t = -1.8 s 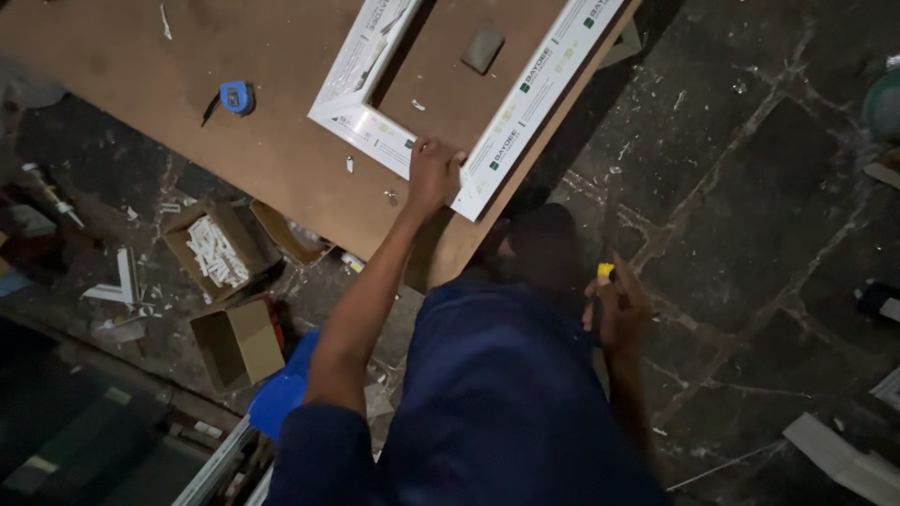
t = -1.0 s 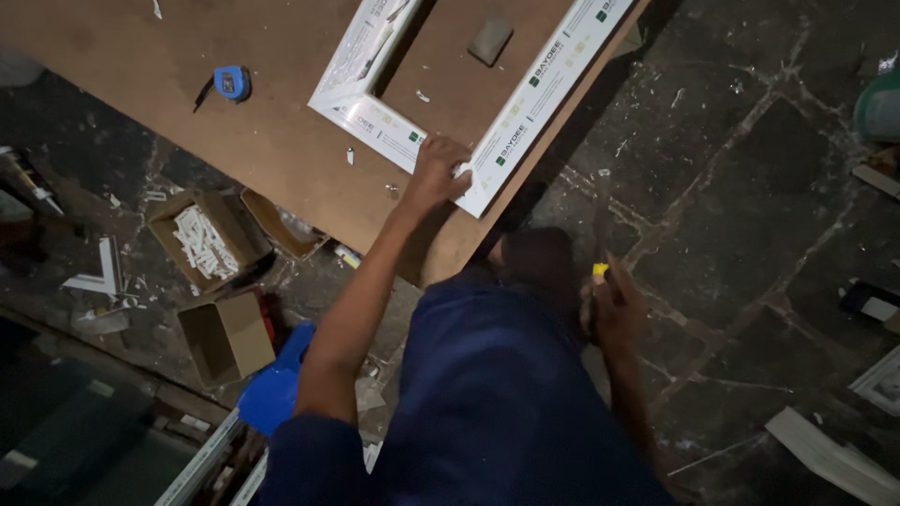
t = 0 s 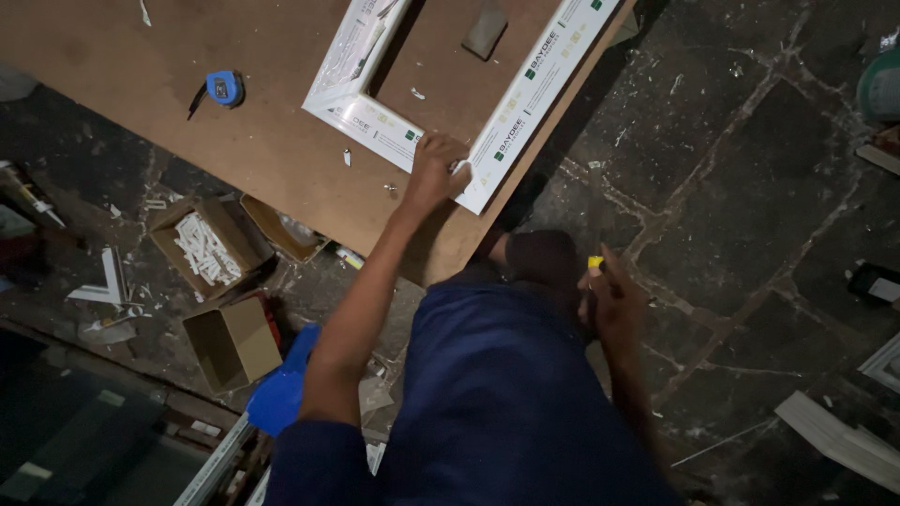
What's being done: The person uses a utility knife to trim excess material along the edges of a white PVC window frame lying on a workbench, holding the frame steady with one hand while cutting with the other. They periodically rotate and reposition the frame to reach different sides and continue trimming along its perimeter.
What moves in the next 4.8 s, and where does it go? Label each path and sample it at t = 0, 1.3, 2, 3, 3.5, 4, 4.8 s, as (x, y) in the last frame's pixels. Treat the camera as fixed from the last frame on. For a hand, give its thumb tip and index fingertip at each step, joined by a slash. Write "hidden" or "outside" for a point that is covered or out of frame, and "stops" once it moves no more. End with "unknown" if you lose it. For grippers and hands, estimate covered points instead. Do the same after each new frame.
white PVC window frame: (526, 93) (568, 68) (560, 60) (594, 37) (533, 179) (555, 144) outside
chisel-like knife with yellow and black handle: (595, 260) (620, 264) (600, 265) (618, 240) (621, 214) (649, 163) outside
left hand: (469, 164)/(470, 153) (484, 147)/(479, 148) (421, 122)/(360, 85) (505, 191)/(481, 141) (438, 313)/(418, 269) (462, 277)/(450, 234) outside
right hand: (596, 272)/(604, 247) (621, 275)/(625, 253) (601, 277)/(608, 257) (616, 251)/(626, 225) (622, 227)/(624, 201) (652, 179)/(651, 154) (853, 9)/outside

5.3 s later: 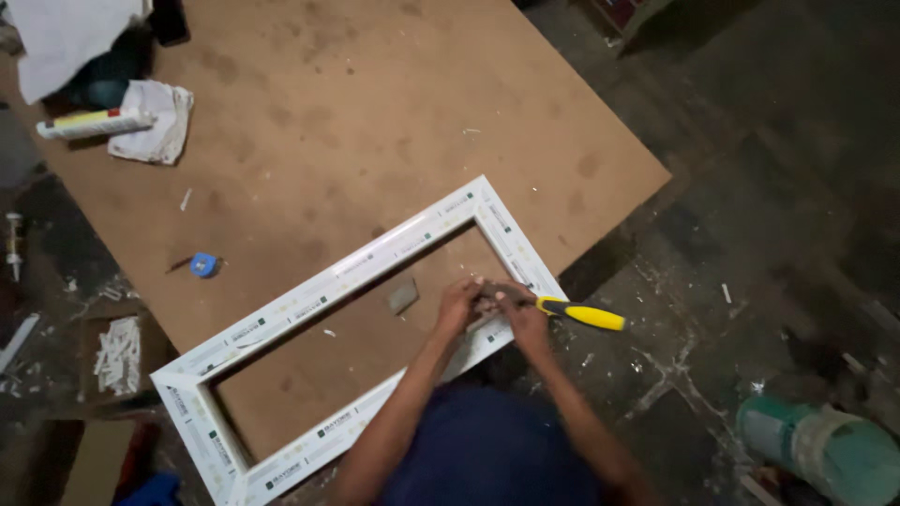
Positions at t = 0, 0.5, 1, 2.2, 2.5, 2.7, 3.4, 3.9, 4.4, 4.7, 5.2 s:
white PVC window frame: (342, 277) (327, 257) (327, 251) (322, 256) (324, 258) (325, 260) (320, 256) (319, 258) (319, 258) (319, 258) (330, 242)
chisel-like knife with yellow and black handle: (548, 305) (518, 170) (504, 159) (496, 169) (491, 186) (492, 207) (492, 164) (487, 161) (485, 174) (484, 197) (518, 249)
left hand: (481, 276)/(492, 282) (482, 308)/(469, 280) (476, 302)/(463, 277) (472, 306)/(459, 280) (473, 308)/(460, 283) (476, 309)/(462, 283) (471, 303)/(458, 279) (468, 304)/(455, 280) (470, 304)/(456, 279) (470, 308)/(457, 282) (447, 200)/(445, 193)
right hand: (497, 292)/(498, 279) (480, 155)/(475, 161) (469, 146)/(465, 148) (461, 159)/(458, 161) (458, 172)/(457, 177) (457, 193)/(459, 200) (457, 149)/(455, 150) (453, 149)/(448, 154) (451, 163)/(448, 166) (449, 183)/(450, 188) (509, 203)/(512, 196)

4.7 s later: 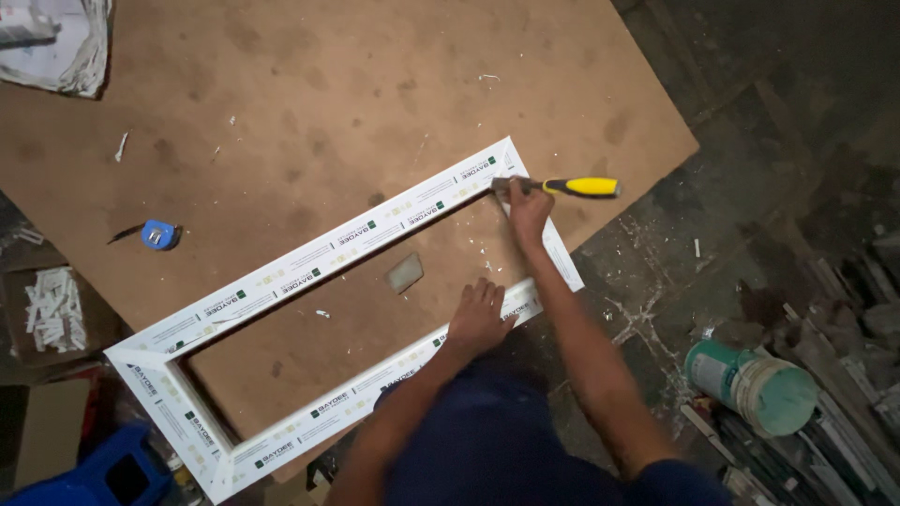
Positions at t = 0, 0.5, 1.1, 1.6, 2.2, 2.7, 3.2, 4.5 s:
white PVC window frame: (326, 252) (351, 247) (391, 240) (396, 242) (388, 242) (385, 245) (386, 249) (373, 253)
chisel-like knife with yellow and black handle: (554, 186) (599, 261) (613, 254) (619, 255) (612, 255) (613, 255) (612, 252) (610, 247)
left hand: (519, 317)/(501, 282) (505, 188)/(502, 178) (543, 172)/(536, 157) (543, 162)/(540, 154) (543, 174)/(537, 167) (539, 178)/(535, 174) (537, 98)/(531, 89) (546, 137)/(545, 129)
right hand: (509, 164)/(506, 169) (594, 200)/(593, 188) (600, 192)/(605, 178) (605, 194)/(612, 180) (599, 197)/(605, 183) stops

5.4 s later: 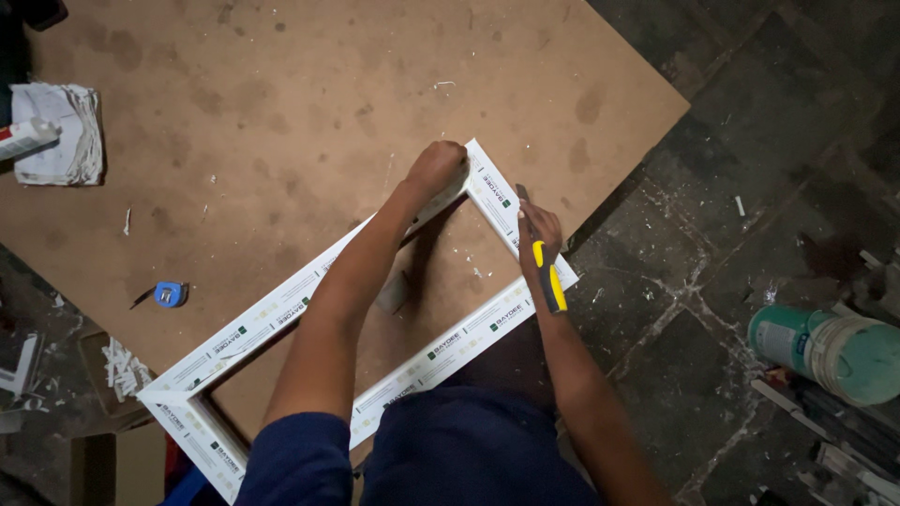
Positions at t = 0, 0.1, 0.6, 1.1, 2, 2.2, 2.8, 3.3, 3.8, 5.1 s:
white PVC window frame: (298, 292) (298, 293) (300, 292) (303, 288) (304, 281) (303, 281) (304, 280) (302, 280) (307, 281) (313, 275)
left hand: (473, 158)/(467, 158) (473, 160)/(466, 159) (474, 171)/(473, 168) (467, 142)/(462, 140) (467, 151)/(464, 152) (468, 152)/(462, 154) (467, 152)/(461, 155) (462, 154)/(457, 159) (466, 162)/(456, 159) (443, 122)/(441, 130)

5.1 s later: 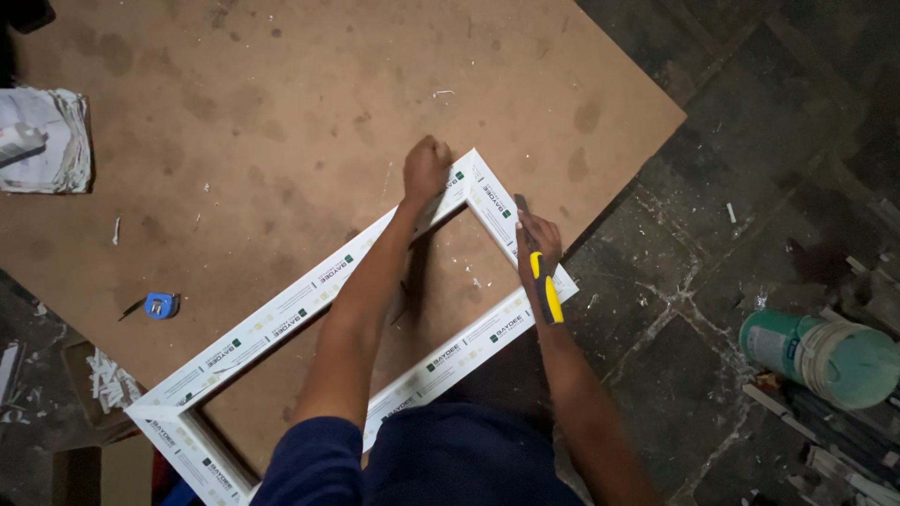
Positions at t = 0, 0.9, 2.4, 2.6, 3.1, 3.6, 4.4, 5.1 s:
left hand: (447, 134)/(444, 142) (473, 156)/(465, 148) (475, 156)/(473, 150) (465, 128)/(453, 117) (478, 153)/(474, 153) (477, 150)/(476, 146) (473, 146)/(469, 147) (482, 156)/(485, 150)

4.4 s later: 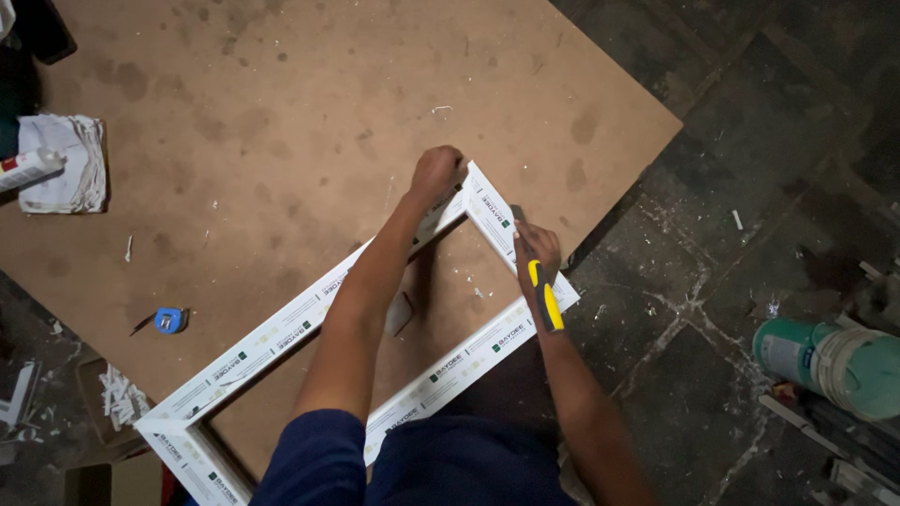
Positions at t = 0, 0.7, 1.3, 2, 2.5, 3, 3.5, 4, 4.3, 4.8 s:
left hand: (468, 159)/(465, 160) (476, 169)/(480, 162) (476, 169)/(480, 162) (472, 170)/(478, 163) (470, 170)/(478, 162) (472, 169)/(472, 154) (476, 174)/(475, 166) (482, 183)/(477, 172) (479, 226)/(474, 215) (462, 317)/(460, 308)

